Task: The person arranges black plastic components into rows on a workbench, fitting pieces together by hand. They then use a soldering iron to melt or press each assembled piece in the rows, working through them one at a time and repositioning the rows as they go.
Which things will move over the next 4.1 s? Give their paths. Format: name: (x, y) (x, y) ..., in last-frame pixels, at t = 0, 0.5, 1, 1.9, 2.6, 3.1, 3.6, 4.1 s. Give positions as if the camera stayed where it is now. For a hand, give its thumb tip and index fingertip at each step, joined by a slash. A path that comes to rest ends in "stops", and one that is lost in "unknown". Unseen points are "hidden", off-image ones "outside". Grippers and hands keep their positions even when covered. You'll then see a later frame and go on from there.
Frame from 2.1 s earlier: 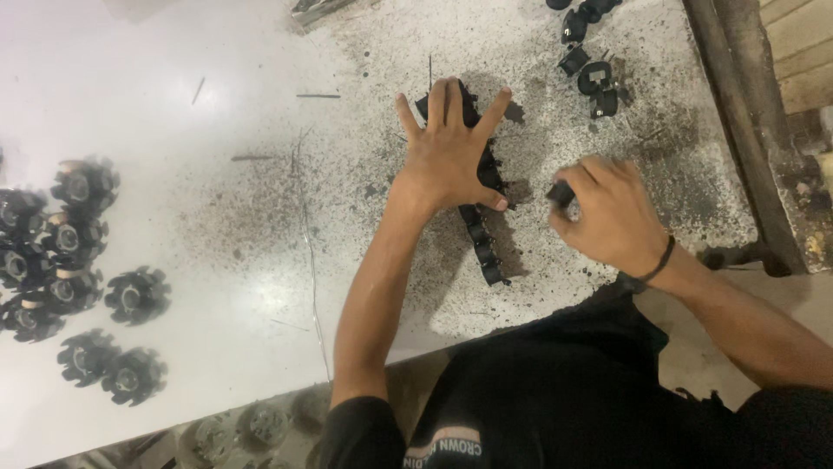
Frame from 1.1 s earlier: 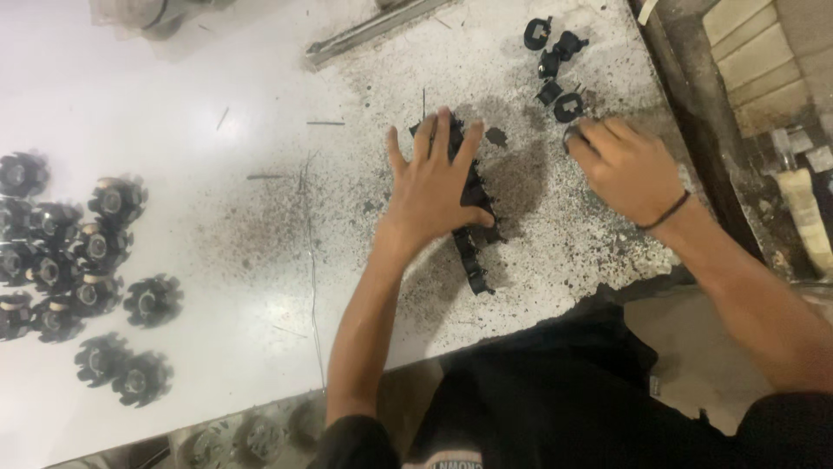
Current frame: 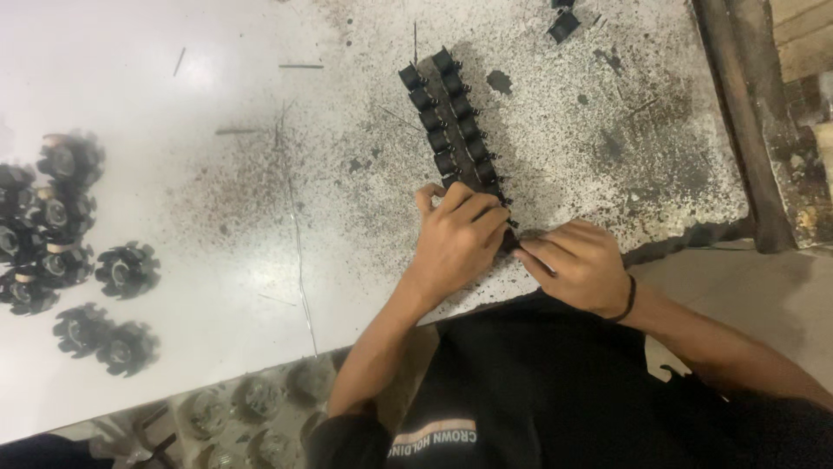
black plastic coil component: (555, 40) (547, 58) (503, 74) hidden hidden hidden hidden hidden
black plastic coil component: (564, 26) (564, 26) (564, 26) (496, 81) (499, 94) stops
black plastic coil component: outside outside outside outside (509, 129) (507, 126) (505, 123) (503, 120)
black plastic coil component: outside outside outside outside outside (569, 55) (514, 145) (510, 144)
left hand: (504, 227)/(506, 217) (509, 255)/(506, 239) (451, 70)/(448, 50) (486, 75)/(496, 54) (499, 106)/(512, 74) (504, 132)/(516, 72) (516, 132)/(529, 62) (417, 78)/(413, 63)
right hand: (520, 259)/(529, 249) (549, 59)/(541, 40) (518, 81)/(519, 61) (512, 110)/(519, 105) (524, 142)/(532, 134) (564, 77)/(575, 47) (523, 152)/(540, 149) (437, 60)/(449, 45)

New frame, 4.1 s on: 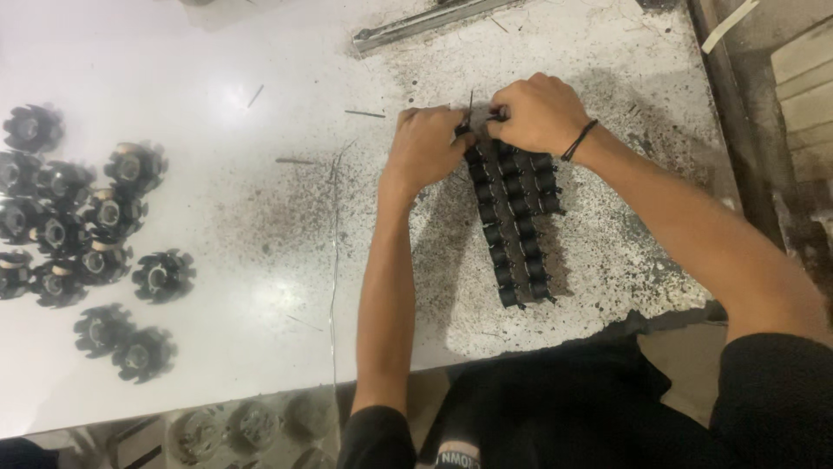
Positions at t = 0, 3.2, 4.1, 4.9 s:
blue-handled soldering iron: hidden outside outside (703, 288)
long solder wire: (335, 267) (317, 184) (576, 351) (544, 363)
left hand: (464, 138)/(461, 125) (348, 179)/(357, 183) (680, 402)/(693, 404) (701, 339)/(711, 331)

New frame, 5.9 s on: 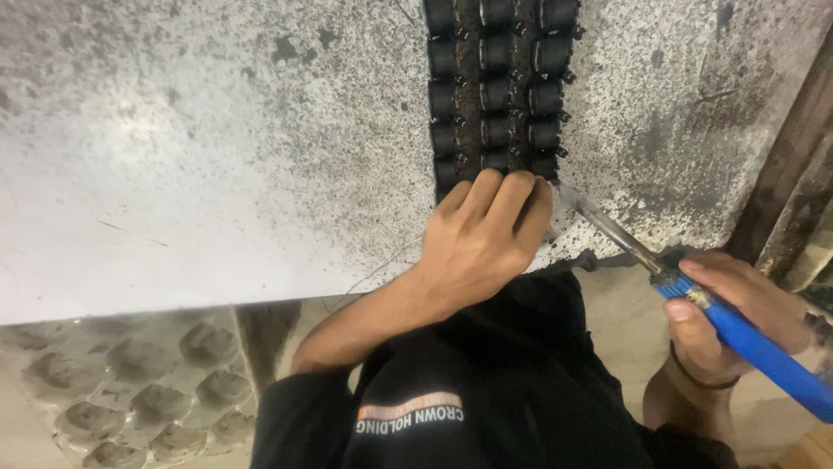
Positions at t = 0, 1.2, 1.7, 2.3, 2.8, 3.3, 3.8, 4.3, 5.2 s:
blue-handled soldering iron: (694, 296) (703, 269) (729, 247) (708, 243) (684, 244) (727, 207) (703, 208) (706, 200) (750, 162)
long solder wire: (393, 261) (402, 247) (404, 227) (407, 203) hidden hidden hidden hidden (379, 260)
left hand: (525, 217)/(536, 185) (536, 188)/(541, 165) (550, 152)/(559, 118) (533, 140)/(546, 119) (537, 137)/(550, 118) (528, 79)/(553, 47) (528, 102)/(541, 76) (519, 98)/(544, 66) (526, 48)/(559, 10)
right hand: (667, 295)/(687, 268) (680, 270)/(712, 244) (724, 261)/(756, 230) (681, 251)/(711, 225) (653, 250)/(687, 219) (715, 219)/(742, 193) (678, 221)/(717, 193) (664, 204)/(702, 167) (739, 175)/(752, 152)

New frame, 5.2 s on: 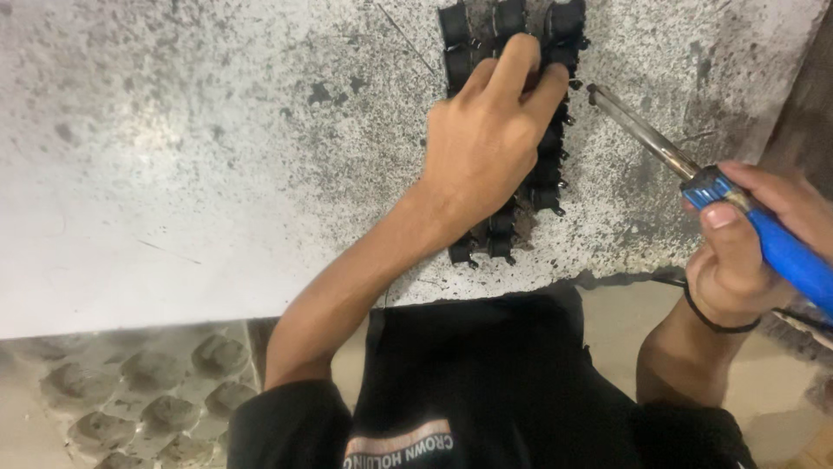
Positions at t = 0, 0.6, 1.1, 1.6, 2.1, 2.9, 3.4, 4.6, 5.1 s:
blue-handled soldering iron: (728, 199) (722, 192) (721, 183) (736, 164) (745, 172) (742, 170) (747, 174) (749, 168) (746, 165)
left hand: (530, 92)/(560, 63) (540, 100)/(551, 75) (553, 93)/(567, 72) (534, 100)/(553, 66) (548, 86)/(558, 67) (547, 86)/(562, 68) (548, 88)/(557, 72) (555, 89)/(566, 61) (552, 81)/(562, 65)
right hand: (720, 208)/(731, 187) (705, 208)/(731, 183) (696, 199)/(725, 171) (718, 185)/(742, 156) (726, 185)/(752, 159) (726, 187)/(751, 159) (730, 196)/(750, 167) (733, 185)/(755, 159) (735, 186)/(755, 160)

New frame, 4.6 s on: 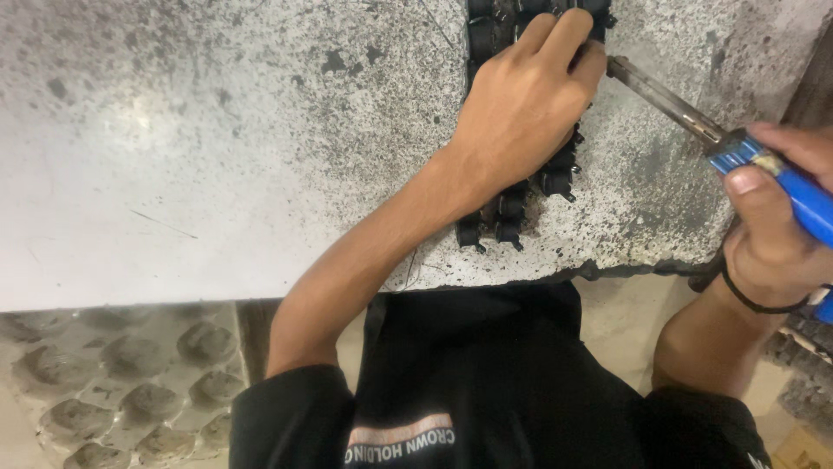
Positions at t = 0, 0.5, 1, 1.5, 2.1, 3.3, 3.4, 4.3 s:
blue-handled soldering iron: (755, 162) (752, 159) (758, 162) (766, 166) (768, 121) (802, 108) (799, 119) (723, 90)
left hand: (569, 75)/(582, 47) (565, 68)/(576, 52) (567, 71)/(574, 54) (565, 69)/(581, 40) (563, 19)/outside (552, 31)/outside (513, 26)/outside (540, 30)/(547, 4)
right hand: (739, 178)/(761, 154) (741, 179)/(761, 155) (741, 181)/(763, 160) (753, 180)/(771, 154) (745, 138)/(766, 111) (780, 126)/(800, 88) (783, 126)/(794, 89) (707, 114)/(730, 78)

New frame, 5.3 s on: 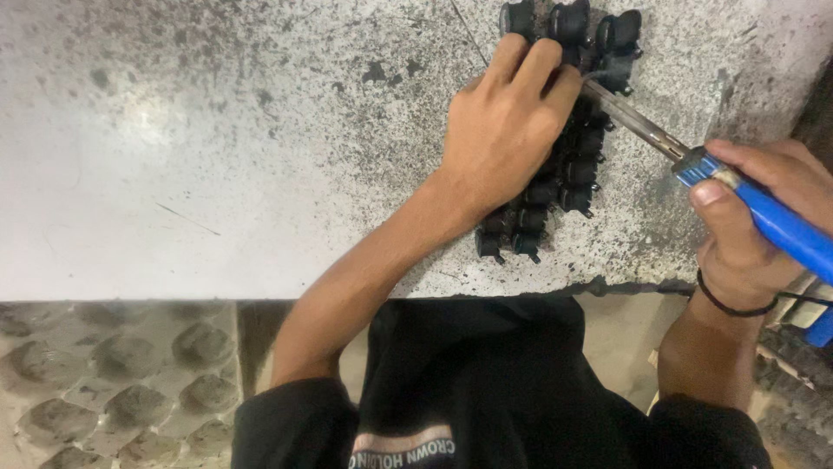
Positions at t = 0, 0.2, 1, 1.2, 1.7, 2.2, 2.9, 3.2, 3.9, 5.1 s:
blue-handled soldering iron: (718, 176) (714, 172) (695, 228) (694, 220) (683, 215) (685, 208) (685, 250) (677, 251) (671, 288) (657, 309)
left hand: (555, 95)/(568, 70) (561, 103)/(573, 80) (532, 134)/(551, 104) (539, 138)/(552, 109) (548, 137)/(556, 112) (552, 129)/(564, 107) (529, 168)/(542, 140) (542, 166)/(553, 141) (525, 196)/(538, 172) (517, 229)/(534, 200)
right hand: (695, 187)/(715, 159) (692, 186)/(712, 153) (674, 228)/(697, 202) (672, 225)/(700, 199) (659, 222)/(686, 187) (667, 215)/(695, 186) (665, 253)/(684, 229) (652, 253)/(679, 225) (657, 290)/(673, 265) (639, 309)/(656, 286)

